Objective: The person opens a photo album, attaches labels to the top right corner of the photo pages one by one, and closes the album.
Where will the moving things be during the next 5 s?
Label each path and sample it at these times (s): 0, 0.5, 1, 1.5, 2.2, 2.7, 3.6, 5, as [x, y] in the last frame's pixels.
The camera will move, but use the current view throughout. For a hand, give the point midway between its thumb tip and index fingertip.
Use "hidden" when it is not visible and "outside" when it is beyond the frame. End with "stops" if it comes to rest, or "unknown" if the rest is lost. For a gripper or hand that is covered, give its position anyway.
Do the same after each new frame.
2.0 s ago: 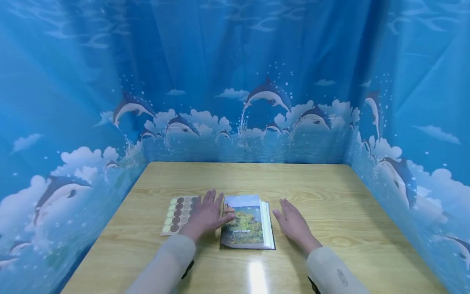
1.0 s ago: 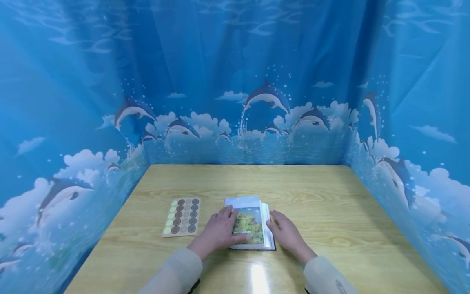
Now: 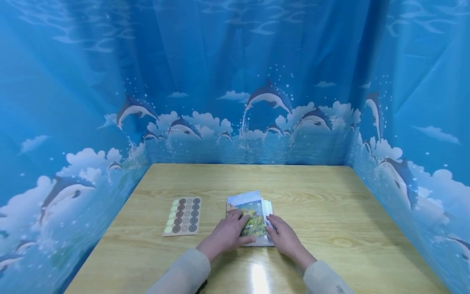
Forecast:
photo album: [250, 221] [252, 218] [253, 216] [251, 216] [246, 215] [242, 215] stops
left hand: [252, 228] [251, 220] [244, 212] [231, 207] [209, 213] [200, 224] [213, 216] [260, 228]

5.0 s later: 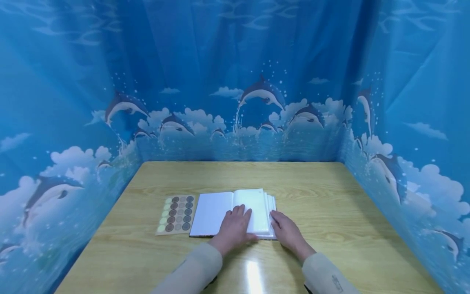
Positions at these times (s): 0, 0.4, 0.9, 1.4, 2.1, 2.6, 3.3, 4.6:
left hand: [254, 226] [254, 224] [250, 220] [252, 226] [249, 225] [245, 223] [251, 222] [208, 222]

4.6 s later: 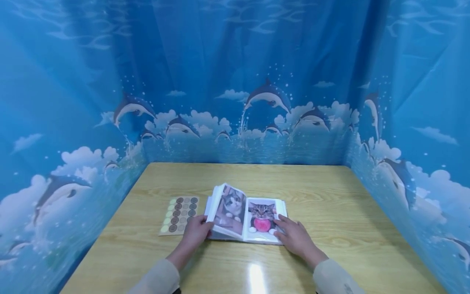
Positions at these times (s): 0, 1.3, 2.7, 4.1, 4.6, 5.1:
sheet of round stickers: [180, 215] [180, 215] [180, 215] [181, 215] [188, 210] [192, 206]
left hand: [212, 223] [205, 237] [165, 214] [168, 223] [176, 217] [182, 205]

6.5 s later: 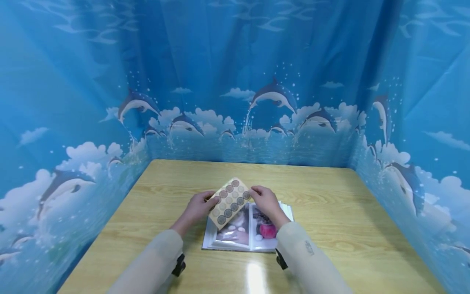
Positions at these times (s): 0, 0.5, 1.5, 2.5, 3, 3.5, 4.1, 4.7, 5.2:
sheet of round stickers: [229, 203] [237, 201] [253, 188] [253, 189] [257, 193] [258, 194] [247, 198] stops
round sticker label: hidden hidden [240, 199] [240, 199] [240, 199] [240, 199] [240, 199] [243, 205] [243, 208]
left hand: [219, 196] [223, 192] [227, 202] [232, 198] [237, 200] [237, 200] [239, 202] [240, 204] [242, 207]
right hand: [249, 189] [256, 192] [270, 186] [273, 195] [278, 198] [278, 199] [252, 201] [243, 206] [242, 208]

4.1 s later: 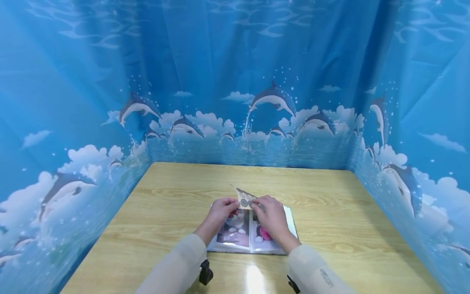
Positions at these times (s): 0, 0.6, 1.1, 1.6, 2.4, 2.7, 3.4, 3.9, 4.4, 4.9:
sheet of round stickers: [248, 199] [247, 200] [246, 202] [246, 201] [250, 198] [249, 199] [238, 198] [213, 191] [200, 194] [200, 197]
round sticker label: [244, 203] [243, 206] [244, 209] [244, 209] [250, 205] [252, 203] [256, 204] [257, 206] stops
left hand: [239, 204] [240, 206] [242, 208] [242, 209] [242, 207] [240, 206] [222, 198] [197, 196] [180, 203] [180, 201]
right hand: [252, 203] [243, 207] [243, 210] [245, 209] [249, 205] [253, 203] [257, 204] [256, 207] stops

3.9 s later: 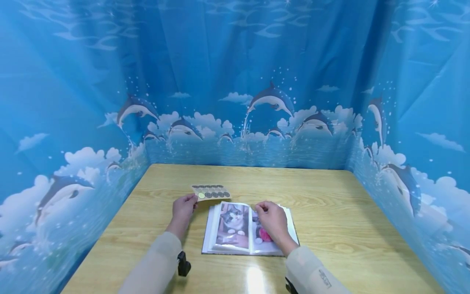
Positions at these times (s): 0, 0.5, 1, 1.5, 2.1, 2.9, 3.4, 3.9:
sheet of round stickers: [211, 193] [199, 196] stops
left hand: [195, 197] [179, 205] [178, 203] [201, 201] [228, 219] [229, 234] stops

